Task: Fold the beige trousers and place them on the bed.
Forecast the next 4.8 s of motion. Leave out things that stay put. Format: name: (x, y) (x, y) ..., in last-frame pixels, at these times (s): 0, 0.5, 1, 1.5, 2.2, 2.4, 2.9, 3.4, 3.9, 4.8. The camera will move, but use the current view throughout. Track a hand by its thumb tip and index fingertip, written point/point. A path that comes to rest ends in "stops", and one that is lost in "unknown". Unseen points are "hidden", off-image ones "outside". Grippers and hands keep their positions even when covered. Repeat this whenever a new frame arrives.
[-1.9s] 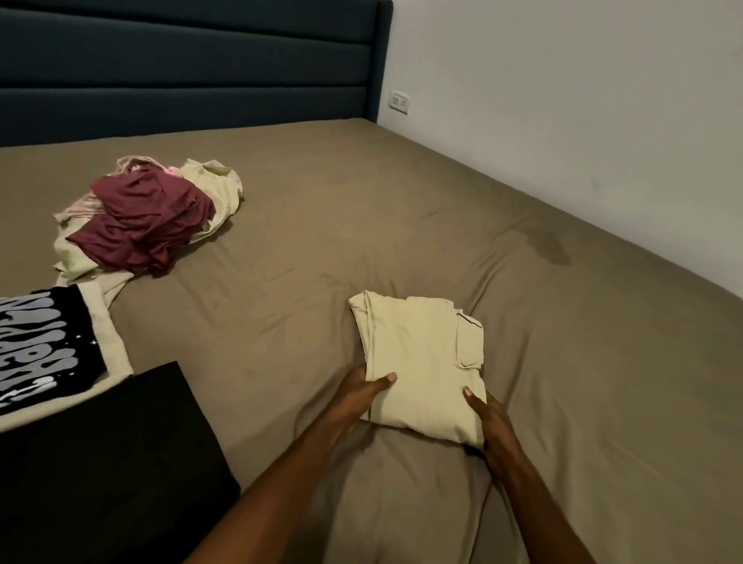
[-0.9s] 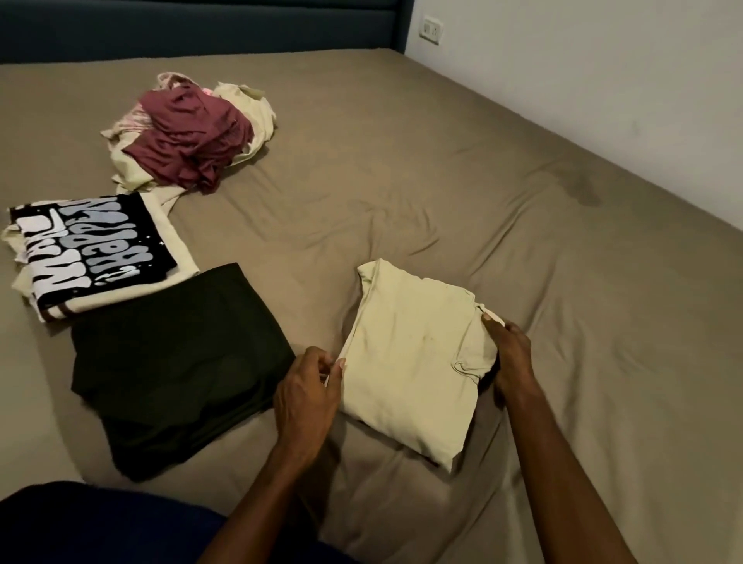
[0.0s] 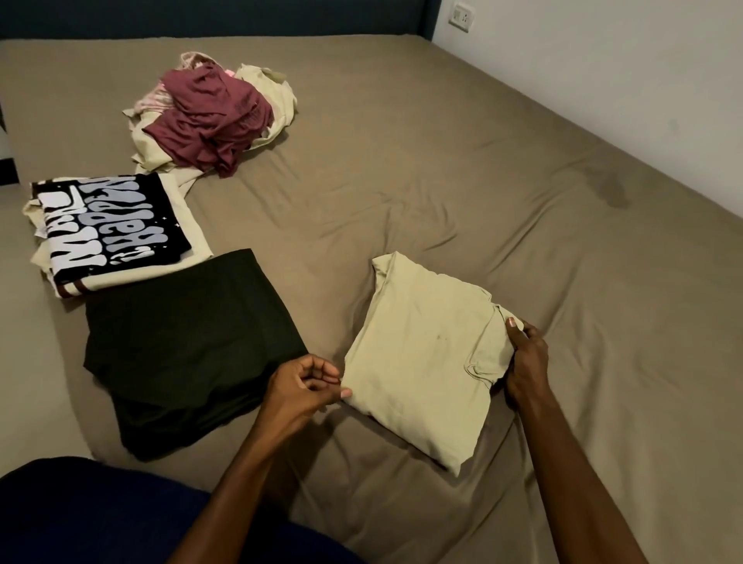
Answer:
beige trousers: (427, 358) (432, 354) (436, 351) (435, 349) (437, 345) (436, 338) (396, 304) (148, 276) (141, 287) (223, 318)
left hand: (350, 394)/(335, 377) (352, 395)/(341, 377) (412, 350)/(410, 324) (426, 364)/(387, 316) (386, 341)/(363, 339) (370, 320)/(358, 334) (313, 284)/(309, 289) (75, 311)/(83, 323) (81, 338)/(61, 349) (170, 306)/(134, 285)
right hand: (506, 322)/(506, 321) (506, 318)/(510, 314) (434, 298)/(432, 267) (423, 292)/(430, 265) (463, 288)/(485, 302) (487, 304)/(485, 323) (461, 281)/(455, 275) (283, 267)/(281, 257) (275, 279)/(282, 264) (220, 277)/(239, 238)

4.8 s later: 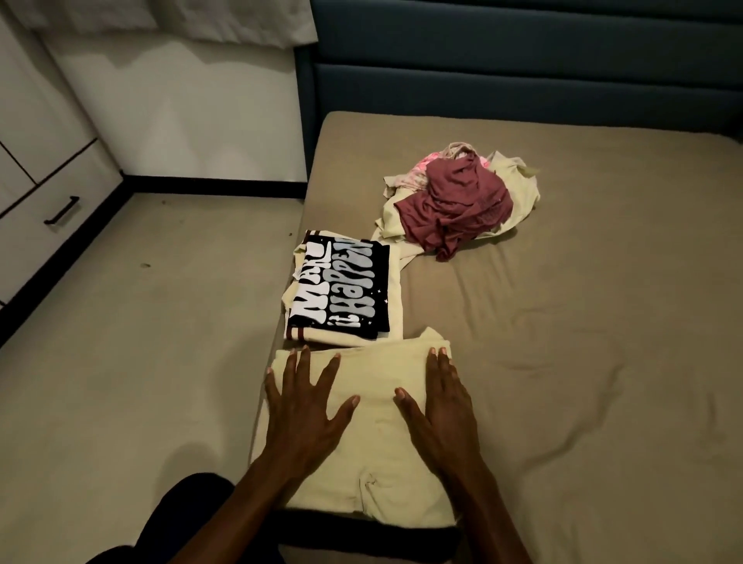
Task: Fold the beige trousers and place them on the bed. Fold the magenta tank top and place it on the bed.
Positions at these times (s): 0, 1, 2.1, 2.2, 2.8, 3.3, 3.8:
magenta tank top: (455, 203) (455, 219) (636, 371) (698, 360) outside outside outside
left hand: (352, 394)/(334, 355) (432, 273)/(442, 238) (600, 299)/(625, 278) (652, 248)/(673, 234) outside (684, 208)/(676, 200) (673, 312)/(669, 290)
right hand: (404, 388)/(435, 350) (462, 283)/(466, 297) outside outside outside outside outside

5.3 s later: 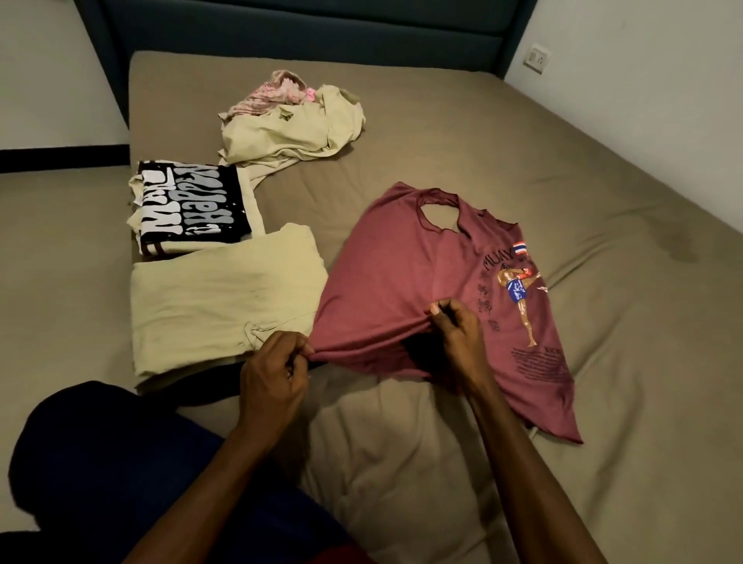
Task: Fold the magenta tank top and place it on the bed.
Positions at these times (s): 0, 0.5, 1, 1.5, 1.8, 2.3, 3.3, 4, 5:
magenta tank top: (447, 297) (430, 303) (444, 223) (513, 205) (501, 184) (493, 148) (534, 85) (518, 262) (500, 355)
left hand: (293, 357)/(305, 355) (302, 277)/(314, 281) (311, 249)/(317, 257) (366, 262)/(354, 256) (312, 197)/(328, 205) (331, 6)/(327, 4) outside (338, 263)/(352, 265) (306, 403)/(313, 406)
right hand: (431, 309)/(432, 321) (459, 239)/(451, 236) (618, 59)/(597, 35) (727, 57)/(708, 42) (713, 88)/(704, 61) outside outside (734, 353)/(717, 338) (691, 514)/(686, 497)

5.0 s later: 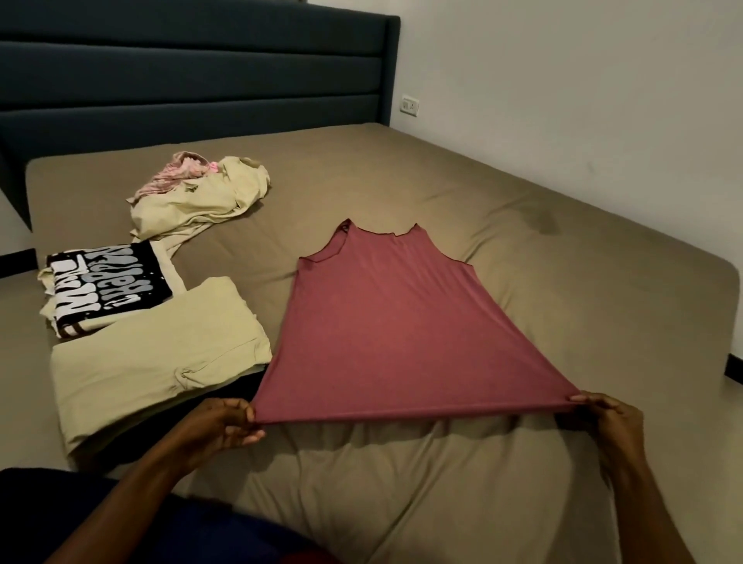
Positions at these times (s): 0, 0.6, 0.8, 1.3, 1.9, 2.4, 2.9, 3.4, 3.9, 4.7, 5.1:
magenta tank top: (395, 331) (396, 336) (396, 336) (396, 336) (397, 336) (387, 321) (379, 310) (406, 333) (424, 334) (430, 333) (431, 337)
left hand: (247, 426)/(253, 425) (340, 402)/(331, 377) (398, 418)/(370, 361) (375, 429)/(315, 382) (276, 386)/(262, 394) (281, 403)/(266, 408) (281, 393)/(266, 399) (346, 375)/(342, 367) (432, 402)/(423, 370) (375, 432)/(369, 424) (374, 454)/(369, 445)
right hand: (578, 417)/(571, 406) (489, 385)/(501, 380) (418, 387)/(457, 366) (430, 443)/(499, 416) (311, 344)/(336, 316) (283, 285)/(306, 281) (300, 265)/(305, 269) (360, 236)/(362, 236) (398, 276)/(403, 271) (416, 388)/(430, 374) (434, 403)/(447, 388)

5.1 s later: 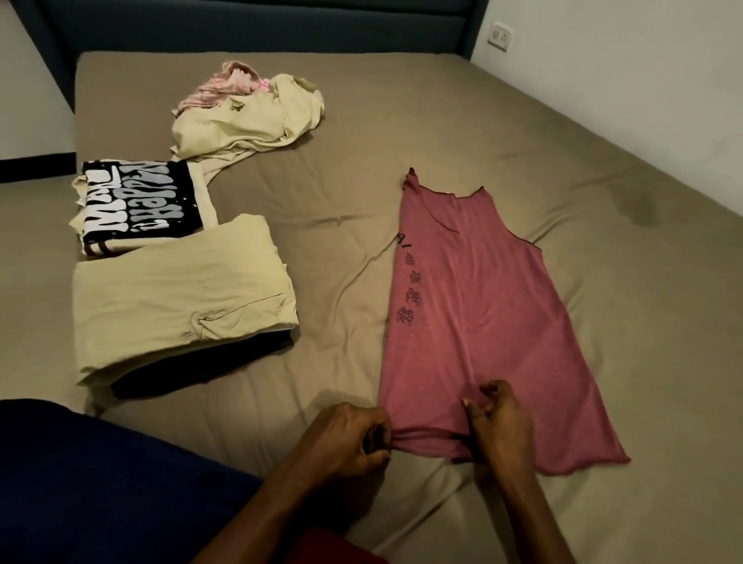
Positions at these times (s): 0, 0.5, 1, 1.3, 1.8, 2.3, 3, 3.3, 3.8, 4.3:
magenta tank top: (478, 331) (481, 324) (481, 324) (481, 324) (473, 330) (457, 332) (454, 331) (452, 328) (443, 334) (449, 323)
left hand: (388, 452)/(385, 439) (442, 383)/(421, 330) (443, 432)/(418, 353) (465, 461)/(459, 395) (561, 401)/(544, 408) (531, 360)/(505, 382) (528, 377)/(507, 388) (516, 381)/(497, 380) (457, 409)/(445, 420) (425, 404)/(415, 396)
right hand: (466, 404)/(484, 390) (442, 347)/(451, 320) (439, 360)/(459, 328) (500, 428)/(514, 394) (569, 419)/(574, 409) (534, 280)/(541, 275) (529, 264)/(528, 250) (512, 251)/(517, 226) (451, 298)/(465, 279) (478, 458)/(498, 411)

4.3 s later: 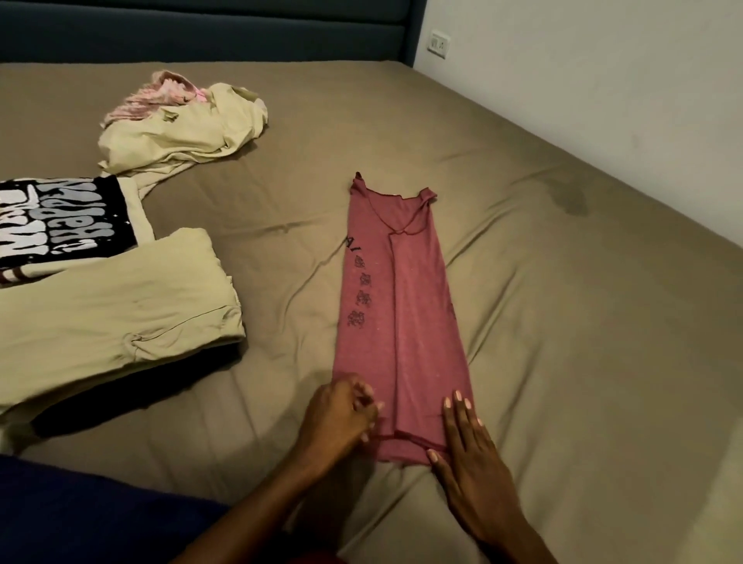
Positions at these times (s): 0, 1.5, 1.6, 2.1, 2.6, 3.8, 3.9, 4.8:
magenta tank top: (397, 320) (386, 271) (381, 280) (357, 334) (349, 358) (362, 328) (358, 323) (369, 324)
left hand: (377, 402)/(368, 394) (337, 303)/(343, 307) (328, 314)/(335, 319) (287, 389)/(292, 390) (275, 425)/(264, 426) (424, 267)/(419, 250) (425, 257)/(417, 250) (412, 236)/(409, 237)
right hand: (432, 448)/(449, 400) (443, 317)/(431, 318) (439, 335)/(429, 332) (419, 416)/(414, 412) (417, 438)/(420, 444) (423, 258)/(425, 254) (423, 256)/(425, 258) (404, 259)/(414, 246)

